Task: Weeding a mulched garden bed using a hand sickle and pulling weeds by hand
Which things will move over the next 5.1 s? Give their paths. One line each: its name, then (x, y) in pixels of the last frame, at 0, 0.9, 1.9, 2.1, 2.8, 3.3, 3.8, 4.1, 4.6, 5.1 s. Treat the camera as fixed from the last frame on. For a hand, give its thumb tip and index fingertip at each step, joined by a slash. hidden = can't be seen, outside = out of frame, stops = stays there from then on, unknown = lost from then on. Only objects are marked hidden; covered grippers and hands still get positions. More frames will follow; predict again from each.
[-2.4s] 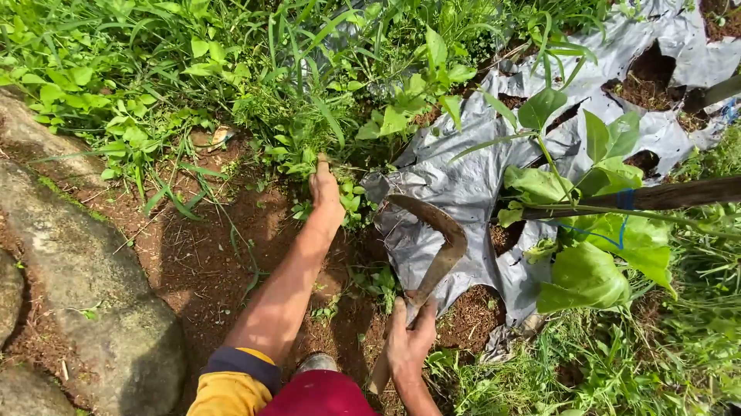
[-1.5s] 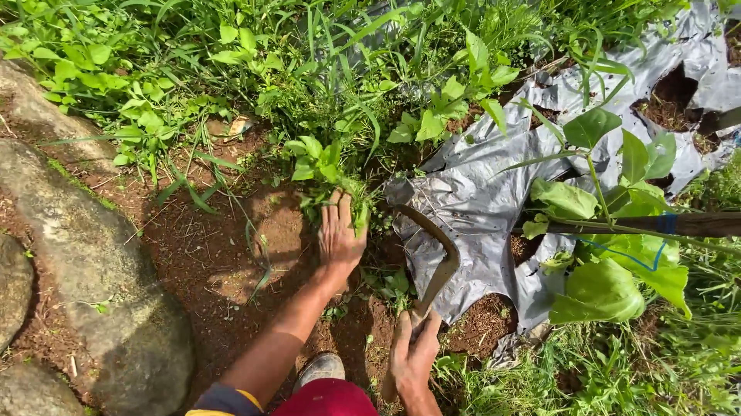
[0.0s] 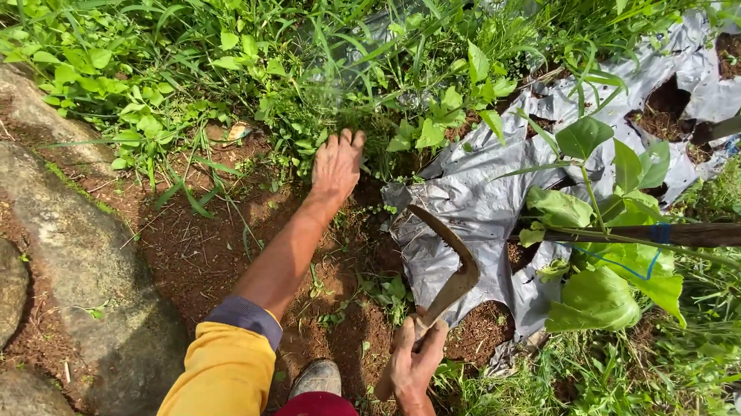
hand sickle with wooden handle: (445, 298) (430, 289) (427, 285) (429, 292) (345, 236) (334, 217) (327, 220) (343, 226) (345, 237) (333, 235)
bunch of small leafy weeds: (333, 127) (331, 176) (346, 225) (337, 199) (249, 283) (243, 263) (247, 266) (249, 249) (246, 261) (246, 251)
left hand: (338, 164)/(357, 128) (330, 194)/(335, 180) (340, 252)/(336, 214) (338, 219)/(322, 167) (263, 293)/(232, 286) (251, 269)/(234, 269) (256, 270)/(238, 276) (259, 257)/(241, 265) (254, 268)/(232, 275) (251, 267)/(225, 264)
right hand: (409, 325)/(413, 317) (399, 319)/(401, 318) (393, 317)/(398, 313) (398, 323)/(402, 317) (319, 252)/(325, 252) (322, 233)/(319, 235) (310, 239)/(310, 240) (326, 242)/(328, 243) (326, 249)/(327, 249) (315, 256)/(314, 259)

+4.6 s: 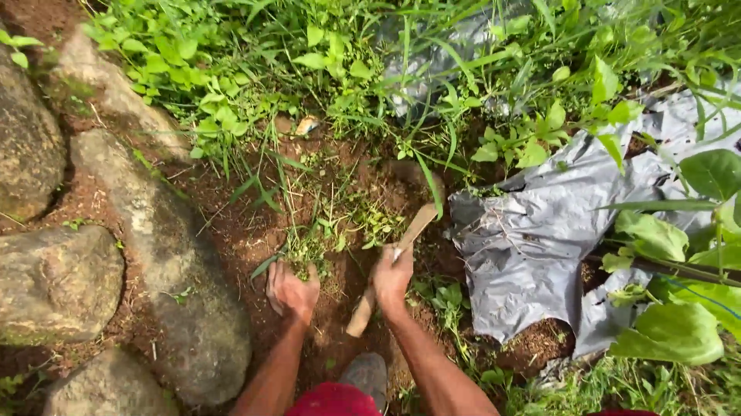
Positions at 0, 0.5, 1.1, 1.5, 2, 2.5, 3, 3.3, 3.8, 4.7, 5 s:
hand sickle with wooden handle: (406, 239) (397, 238) (364, 208) (382, 218) (368, 224) (402, 252) (416, 250) (409, 255) (426, 299) outside outside
bunch of small leafy weeds: (303, 252) (305, 243) (308, 238) (307, 246) (304, 247) (301, 249) (305, 249) (299, 250) (303, 245) (419, 294) hidden
left hand: (312, 260)/(288, 264) (309, 259)/(285, 254) (309, 255)/(289, 256) (308, 259)/(292, 256) (309, 259)/(283, 254) (306, 259)/(271, 252) (316, 270)/(272, 258) (305, 257)/(266, 258) (307, 249)/(271, 247) (419, 319)/(419, 294) unknown
right hand: (387, 251)/(387, 249) (378, 258)/(376, 261) (354, 229)/(355, 230) (367, 235)/(368, 237) (360, 246)/(362, 250) (389, 267)/(384, 269) (400, 270)/(397, 272) (397, 275)/(390, 277) (423, 317)/(418, 317) outside unknown

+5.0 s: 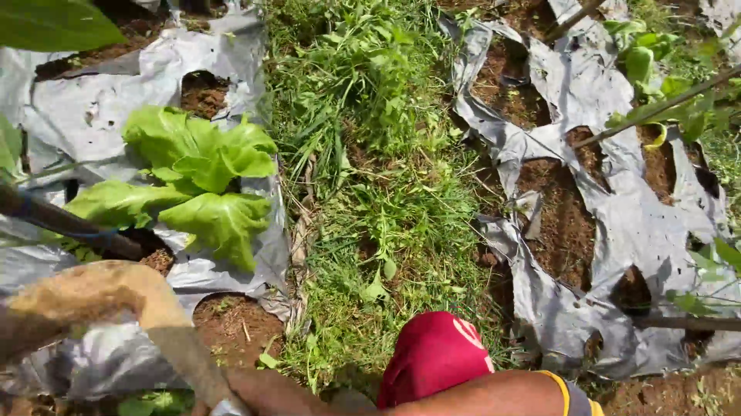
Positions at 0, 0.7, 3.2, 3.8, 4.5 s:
hand sickle with wooden handle: outside (255, 351) outside outside outside

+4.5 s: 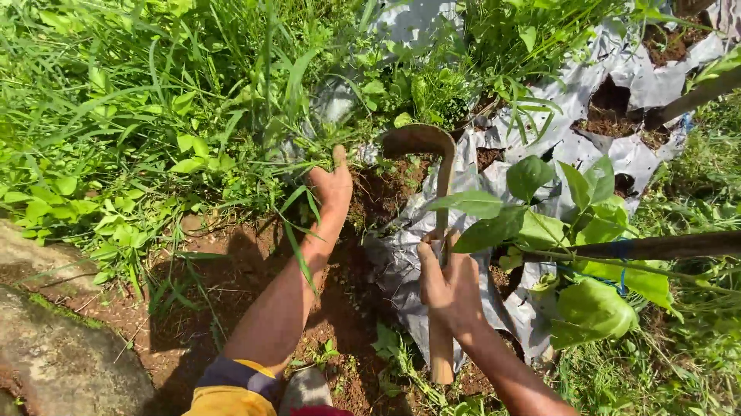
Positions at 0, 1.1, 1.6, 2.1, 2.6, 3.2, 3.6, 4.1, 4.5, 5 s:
hand sickle with wooden handle: (442, 220) (460, 276) (490, 274) (485, 271) (486, 267) (475, 261) (472, 257) (484, 264) (497, 270) (488, 273)
bunch of grass and leafy weeds: (310, 150) (292, 143) (450, 89) (429, 93) (281, 69) (407, 73) (371, 69) (429, 121) (436, 102) (341, 46)
left hand: (338, 149)/(332, 168) (329, 162)/(283, 166) (441, 115)/(434, 114) (424, 120)/(424, 136) (325, 78)/(304, 93) (386, 123)/(389, 91) (368, 92)/(365, 99) (407, 154)/(414, 135) (420, 138)/(403, 140) (351, 61)/(347, 78)
right hand: (429, 254)/(433, 254) (422, 292)/(424, 291) (451, 288)/(448, 285) (452, 282)/(447, 280) (450, 280)/(443, 281) (436, 278)/(439, 276) (426, 280)/(433, 279) (446, 275)/(450, 269) (460, 278)/(458, 273) (452, 278)/(455, 272)

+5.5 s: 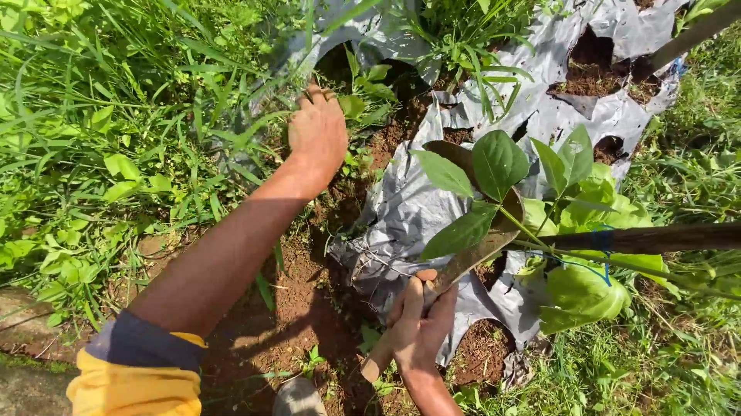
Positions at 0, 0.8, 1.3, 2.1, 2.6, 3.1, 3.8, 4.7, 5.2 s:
hand sickle with wooden handle: (454, 269) (445, 264) (438, 272) (443, 274) (433, 277) (435, 279) (423, 290) (317, 277) (265, 259)
bunch of grass and leafy weeds: (347, 98) (242, 106) (293, 101) (340, 149) (248, 143) (240, 143) (232, 301) (218, 211) (161, 230)
left hand: (331, 114)/(316, 95) (274, 122)/(272, 124) (308, 133)/(274, 128) (331, 179)/(334, 174) (285, 164)/(255, 182) (271, 175)/(254, 185) (258, 314)/(238, 309) (199, 233)/(199, 212) (163, 239)/(168, 241)
right hand: (414, 283)/(421, 280) (405, 286)/(404, 292) (396, 289)/(402, 283) (402, 288)/(411, 276) (396, 295)/(388, 308) (399, 293)/(388, 299) (385, 305)/(390, 305) (305, 312)/(304, 310) (258, 287)/(262, 274)

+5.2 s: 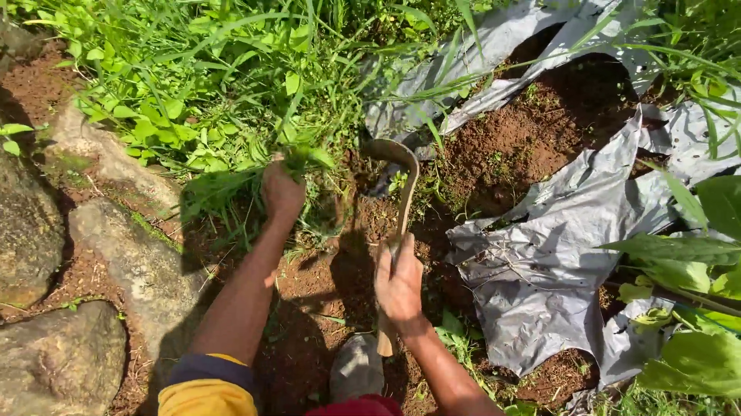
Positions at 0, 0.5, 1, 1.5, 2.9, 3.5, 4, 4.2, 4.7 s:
hand sickle with wooden handle: (401, 225) (442, 239) (405, 178) (391, 136) (370, 191) (375, 196) (354, 156) (317, 199) (347, 246)
bunch of grass and leafy weeds: (295, 162) (366, 117) (334, 103) (307, 125) (300, 172) (281, 231) (287, 297) (290, 310) (304, 319)
left hand: (295, 171)/(296, 173) (351, 156)/(389, 126) (326, 130)/(315, 95) (319, 146)/(295, 121) (309, 201)/(289, 186) (291, 251)/(274, 241) (272, 291)/(271, 286) (272, 301)/(269, 296) (287, 313)/(279, 306)
right hand: (388, 249)/(391, 238) (414, 261)/(412, 263) (370, 202)/(370, 203) (359, 171)/(357, 176) (355, 214)/(357, 221) (350, 221)/(355, 212) (331, 176)/(330, 182) (312, 210)/(309, 205) (345, 255)/(345, 258)

